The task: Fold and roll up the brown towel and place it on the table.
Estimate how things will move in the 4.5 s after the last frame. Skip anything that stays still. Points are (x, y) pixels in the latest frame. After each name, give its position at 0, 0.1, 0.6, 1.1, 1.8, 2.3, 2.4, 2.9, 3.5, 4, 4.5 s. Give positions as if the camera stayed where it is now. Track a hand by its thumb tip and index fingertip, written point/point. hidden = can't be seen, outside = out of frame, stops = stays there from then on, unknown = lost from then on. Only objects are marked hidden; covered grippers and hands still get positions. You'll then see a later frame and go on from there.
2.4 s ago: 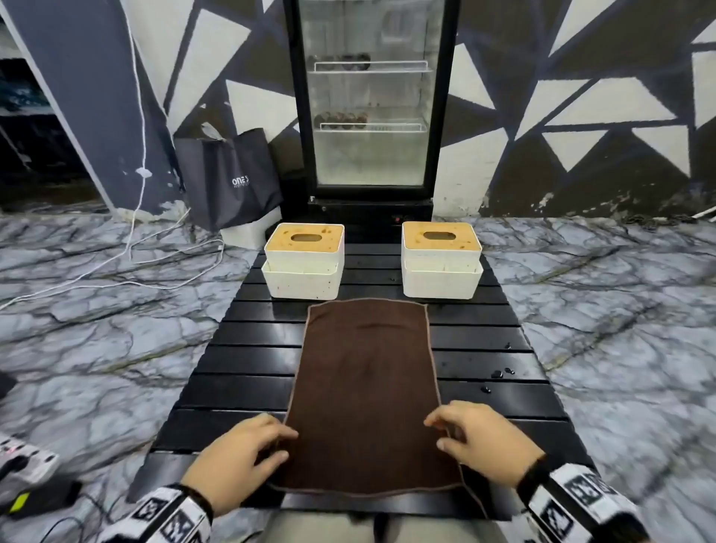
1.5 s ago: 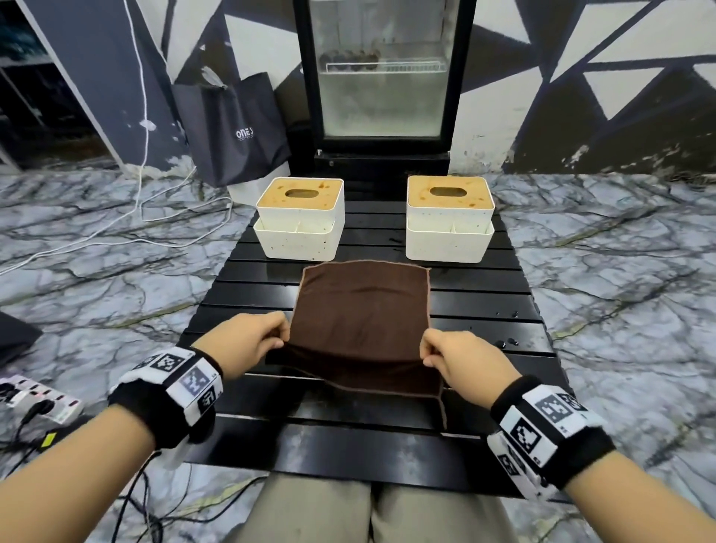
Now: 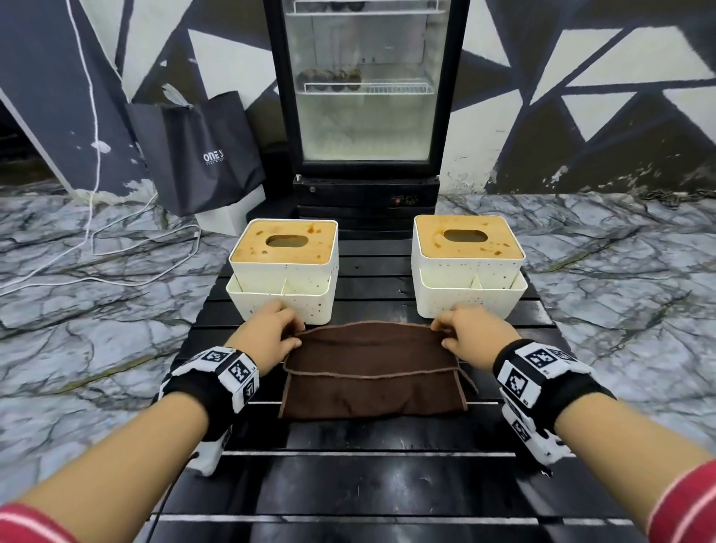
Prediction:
brown towel: (371, 371) (373, 372) (371, 373) (376, 426) (381, 445) (381, 439) (381, 440) (381, 444) (332, 443) (323, 443) (342, 438)
left hand: (300, 340)/(302, 330) (310, 365)/(312, 360) (290, 414)/(298, 400) (264, 477)/(272, 467) (270, 424)/(278, 422) (277, 420)/(285, 416) (277, 419)/(285, 413) (295, 483)/(305, 448) (290, 483)/(305, 439) (290, 484)/(307, 438) (286, 470)/(295, 433)
right hand: (443, 340)/(433, 333) (438, 357)/(429, 347) (457, 409)/(438, 392) (492, 472)/(469, 462) (488, 422)/(473, 414) (481, 420)/(470, 413) (482, 421)/(470, 408) (480, 486)/(466, 450) (373, 457)/(353, 446) (345, 462)/(333, 433) (434, 515)/(434, 444)

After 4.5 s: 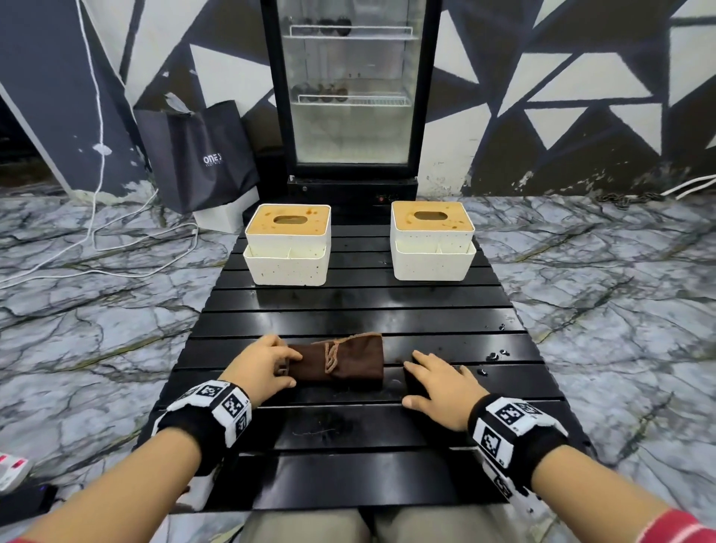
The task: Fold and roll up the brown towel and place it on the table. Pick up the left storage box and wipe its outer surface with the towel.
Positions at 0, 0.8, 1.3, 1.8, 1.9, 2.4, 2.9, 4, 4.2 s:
brown towel: (336, 358) (377, 355) (379, 357) (352, 351) (349, 354) (352, 366) (414, 390) (476, 417) hidden
left hand: (295, 378)/(301, 356) (371, 369)/(379, 332) (369, 368)/(379, 342) (342, 406)/(325, 338) (341, 408)/(325, 342) (342, 409)/(326, 343) (405, 421)/(387, 358) (309, 303)/(300, 263) (276, 272)/(265, 230)
right hand: (402, 399)/(404, 359) (392, 422)/(406, 365) (392, 421)/(406, 364) (360, 370)/(336, 353) (358, 372)/(336, 353) (353, 381)/(341, 352) (413, 404)/(401, 369) (355, 306)/(346, 282) (327, 271)/(323, 245)

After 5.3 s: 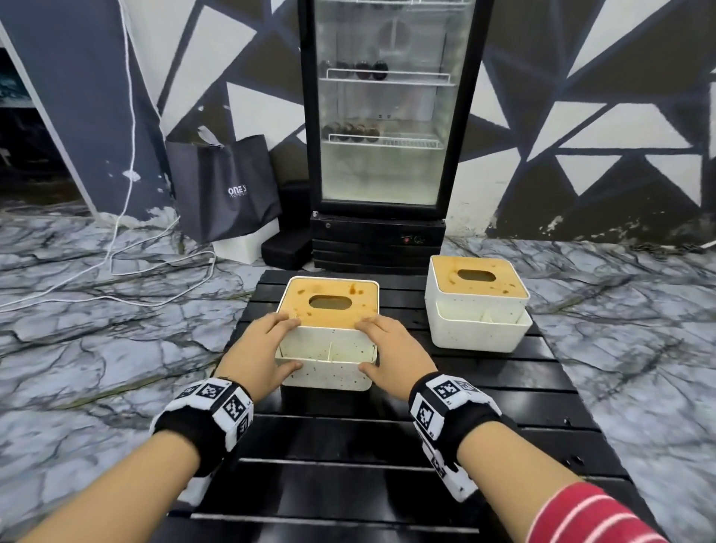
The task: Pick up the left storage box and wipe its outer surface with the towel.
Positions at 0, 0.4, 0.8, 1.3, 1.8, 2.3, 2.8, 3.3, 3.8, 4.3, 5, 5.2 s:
brown towel: hidden hidden hidden hidden (512, 528) (499, 534) (534, 512) (541, 463) (520, 451) (502, 448) (498, 427) (490, 440)
white storage box with wooden lid: (328, 333) (355, 388) (397, 450) (415, 478) (420, 475) (407, 460) (426, 446) (442, 426) (425, 420) stops
left hand: (301, 359)/(298, 316) (325, 430)/(321, 373) (360, 508)/(354, 437) outside/(368, 466) (508, 529)/(460, 423) (506, 475)/(478, 407) (509, 451)/(474, 373) (495, 447)/(448, 355) (473, 439)/(421, 342) (480, 449)/(433, 342) (484, 448)/(441, 342) (479, 443)/(434, 338)
right hand: (357, 361)/(353, 318) (395, 434)/(387, 377) (449, 517)/(438, 445) outside/(463, 473) outside/(484, 470) outside/(472, 500) (524, 531)/(504, 487) (526, 455)/(518, 417) (518, 452)/(497, 408) (497, 447)/(476, 403) (495, 425)/(474, 381) (486, 437)/(466, 391)

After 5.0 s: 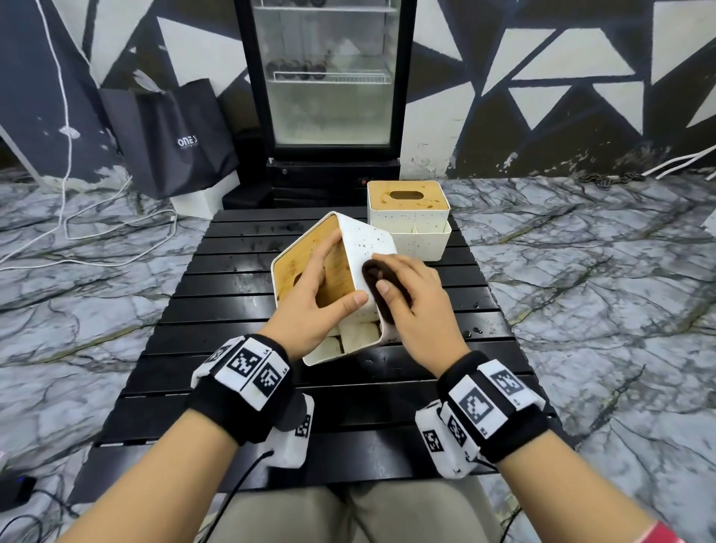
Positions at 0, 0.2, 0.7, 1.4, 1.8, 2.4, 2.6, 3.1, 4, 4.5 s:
brown towel: (383, 284) (374, 292) (388, 299) (369, 274) (370, 261) (361, 246) (364, 260) (358, 254) (379, 306) (379, 300)
left hand: (367, 296)/(342, 228) (362, 291)/(336, 225) (347, 280)/(314, 219) (349, 296)/(316, 229) (355, 299)/(325, 226) (365, 298)/(338, 225) (363, 294)/(335, 224) (363, 291)/(336, 222) (359, 287)/(326, 221) (356, 297)/(330, 223)
right hand: (382, 284)/(371, 257) (373, 291)/(362, 264) (390, 299)/(381, 271) (369, 275)/(364, 248) (372, 260)/(366, 233) (362, 243)/(353, 218) (366, 259)/(359, 231) (361, 255)/(351, 226) (387, 309)/(375, 277) (388, 298)/(376, 267)

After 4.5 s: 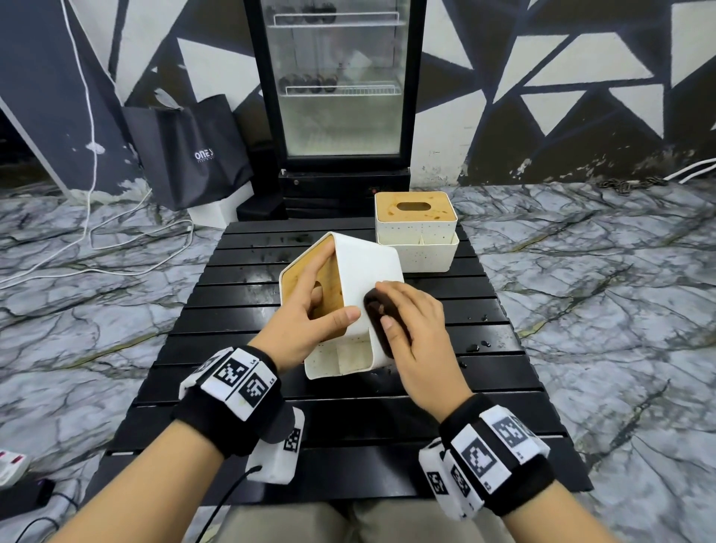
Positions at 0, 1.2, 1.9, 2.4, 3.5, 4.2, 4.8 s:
brown towel: (380, 315) (371, 248) (351, 312) (378, 313) (398, 271) (405, 312) (375, 311)
white storage box with wooden lid: (341, 302) (339, 306) (325, 304) (331, 303) (346, 330) (344, 318) (343, 303)
left hand: (357, 312)/(332, 239) (348, 323)/(327, 245) (334, 310)/(306, 240) (340, 308)/(313, 238) (346, 361)/(319, 245) (344, 308)/(326, 266) (364, 328)/(334, 262)
right hand: (390, 313)/(378, 281) (372, 244)/(360, 224) (360, 315)/(348, 284) (383, 315)/(372, 285) (401, 263)/(388, 240) (404, 305)/(394, 279) (378, 311)/(370, 285)

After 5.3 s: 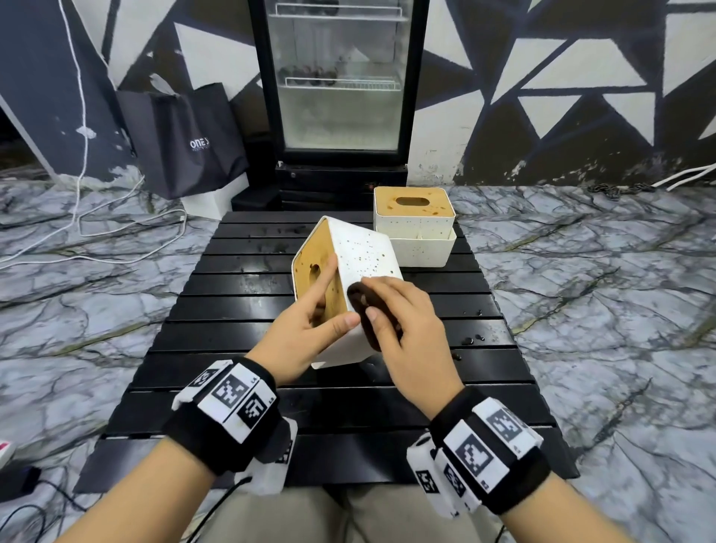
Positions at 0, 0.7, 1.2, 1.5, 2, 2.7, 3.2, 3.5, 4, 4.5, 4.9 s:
brown towel: (367, 308) (373, 308) (382, 304) (366, 296) (373, 297) (375, 304) (381, 281) (385, 268) (375, 261) (357, 256) (358, 272)
left hand: (362, 312)/(337, 252) (368, 314)/(346, 247) (354, 313)/(330, 247) (358, 313)/(339, 247) (360, 313)/(340, 248) (353, 307)/(329, 238) (354, 316)/(336, 244) (356, 319)/(340, 246) (358, 320)/(344, 246) (364, 317)/(345, 246) (366, 310)/(342, 240)
right hand: (373, 308)/(363, 280) (380, 310)/(367, 281) (384, 304)/(376, 278) (374, 296)/(362, 269) (378, 297)/(369, 269) (383, 305)/(372, 278) (384, 281)/(378, 254) (390, 270)/(384, 244) (381, 261)/(374, 235) (364, 260)/(354, 231) (363, 272)/(352, 244)

